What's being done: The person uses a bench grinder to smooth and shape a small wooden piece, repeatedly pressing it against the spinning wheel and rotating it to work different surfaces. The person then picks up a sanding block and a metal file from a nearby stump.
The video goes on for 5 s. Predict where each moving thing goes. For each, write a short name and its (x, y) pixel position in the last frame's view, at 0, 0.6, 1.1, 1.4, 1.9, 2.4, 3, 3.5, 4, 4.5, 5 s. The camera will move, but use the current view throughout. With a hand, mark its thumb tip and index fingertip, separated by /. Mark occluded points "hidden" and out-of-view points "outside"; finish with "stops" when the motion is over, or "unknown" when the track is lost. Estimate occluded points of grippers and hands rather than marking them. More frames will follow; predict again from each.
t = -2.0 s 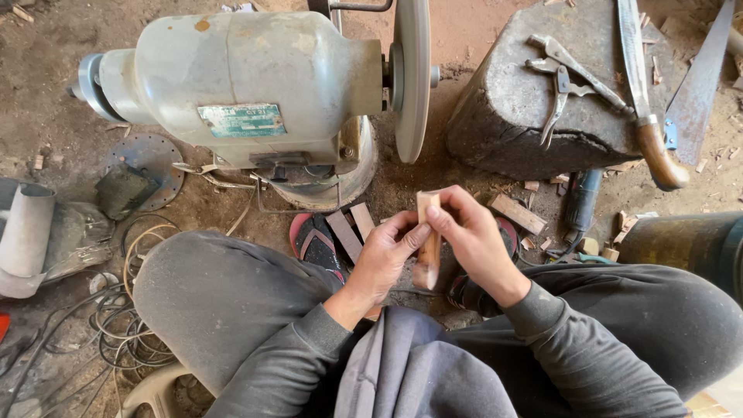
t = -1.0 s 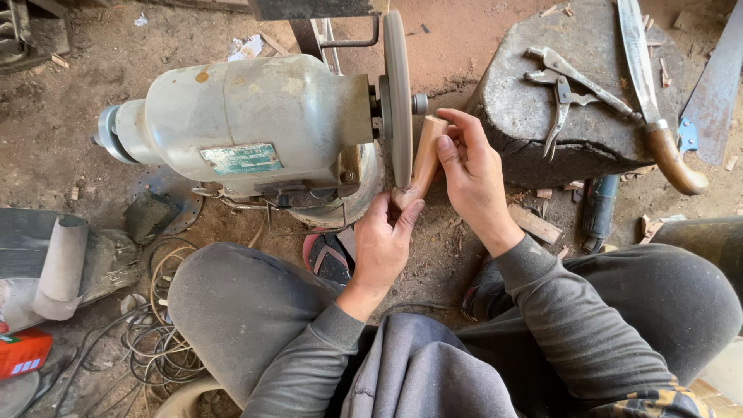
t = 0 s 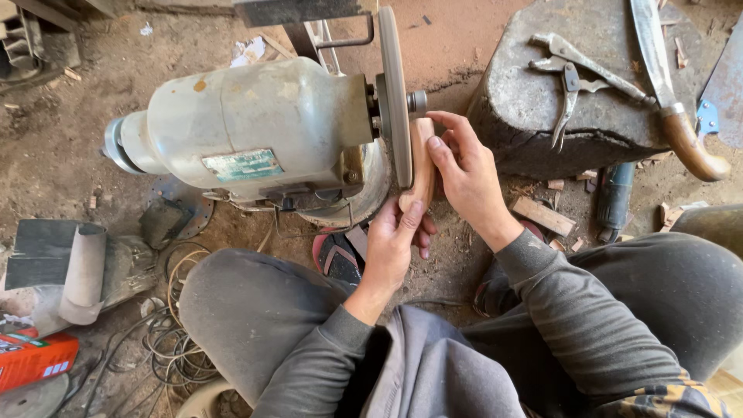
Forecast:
curved light wooden handle: (421, 165) (421, 158) (431, 242) (456, 225) (454, 216) (436, 183) (427, 161) (422, 163) (424, 207) (428, 180) (417, 169)
left hand: (416, 203)/(425, 209) (412, 194)/(423, 197) (438, 283)/(434, 266) (452, 269)/(443, 254) (452, 253)/(445, 237) (439, 224)/(433, 204) (427, 200)/(435, 199) (403, 194)/(429, 198) (421, 239)/(432, 243) (443, 213)/(429, 216) (423, 201)/(422, 218)
right hand: (434, 141)/(433, 119) (424, 126)/(432, 107) (439, 230)/(437, 194) (457, 223)/(443, 211) (453, 188)/(446, 190) (453, 159)/(445, 132) (437, 133)/(435, 115) (427, 124)/(427, 110) (438, 174)/(428, 159) (444, 152)/(440, 132) (427, 138)/(423, 123)

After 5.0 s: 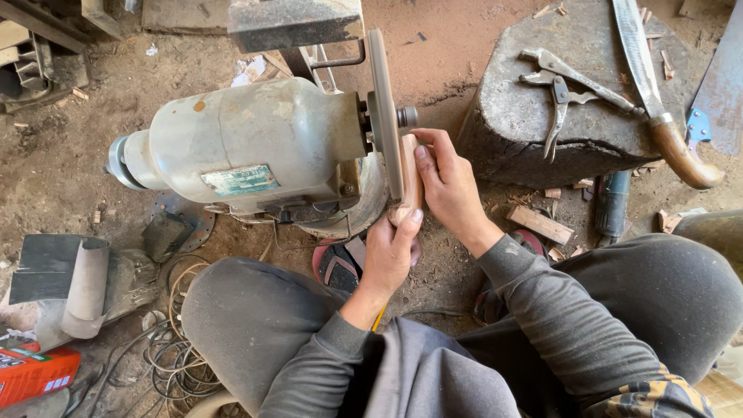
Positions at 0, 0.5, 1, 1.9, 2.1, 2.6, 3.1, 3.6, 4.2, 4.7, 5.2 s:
curved light wooden handle: (410, 180) (414, 197) (416, 182) (467, 227) (474, 220) (456, 214) (447, 215) (419, 178) (449, 206) (459, 247) (471, 199)
left hand: (415, 212)/(416, 228) (416, 231)/(420, 249) (424, 213)/(423, 228) (460, 263)/(447, 275) (459, 260)/(445, 232) (433, 239)/(465, 253) (456, 247)/(469, 256) (433, 216)/(447, 225) (463, 239)/(442, 241) (472, 339)/(456, 321) (467, 353)/(453, 338)
right hand: (418, 150)/(415, 135) (422, 170)/(421, 152) (425, 150)/(420, 138) (466, 199)/(479, 217) (466, 185)/(482, 203) (484, 195)/(455, 185) (452, 198)/(453, 164) (420, 158)/(420, 137) (437, 201)/(438, 173) (439, 226)/(445, 232) (432, 232)/(440, 234)

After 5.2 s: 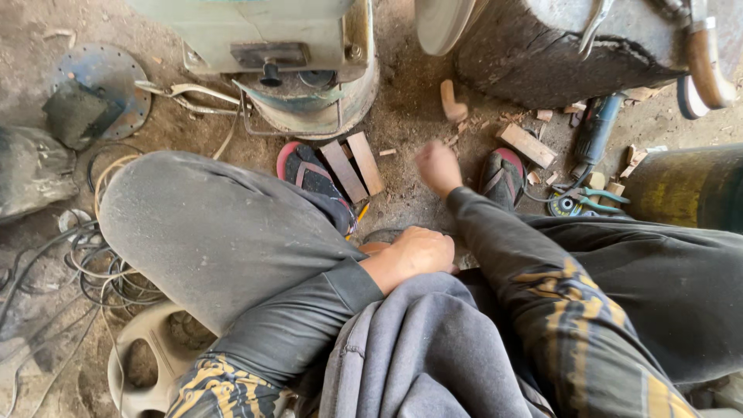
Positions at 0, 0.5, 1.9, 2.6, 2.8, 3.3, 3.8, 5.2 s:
rectangular brown wood block: (366, 163) (368, 152) (593, 145) (614, 141) (631, 147) (598, 136) (587, 126) (598, 110)
metal locking pliers: (597, 19) (597, 19) (597, 19) (587, 38) (530, 134) (426, 174) (407, 185) (407, 185)
left hand: (453, 269)/(438, 255) (436, 263)/(431, 260) (531, 156)/(528, 143) (530, 165)/(536, 150) (533, 180)/(545, 154) (528, 179)/(526, 145) (485, 138)/(536, 149) (246, 138)/(243, 113)
right hand: (420, 152)/(427, 156) (367, 174)/(375, 172) (583, 88)/(584, 95) (615, 72)/(626, 79) (573, 137)/(574, 149) (472, 169)/(467, 176) (587, 77)/(537, 65) (586, 65)/(561, 78)

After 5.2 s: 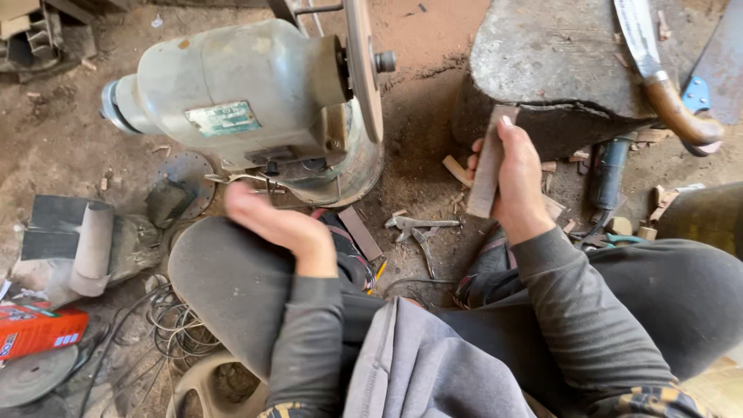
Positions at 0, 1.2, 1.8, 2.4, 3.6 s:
rectangular brown wood block: (491, 161) (537, 66) (556, 79) (550, 99) (538, 83)
machete with wooden handle: (647, 60) (634, 55) (618, 79) (572, 71) (548, 52)
left hand: (242, 200)/(246, 181) (515, 83)/(501, 55) (568, 65)/(564, 26) (520, 126)/(545, 95) (526, 102)/(538, 61)
right hand: (508, 121)/(493, 132) (649, 102)/(666, 90) (602, 121)/(608, 126) (550, 163)/(558, 166) (539, 143)/(544, 145)

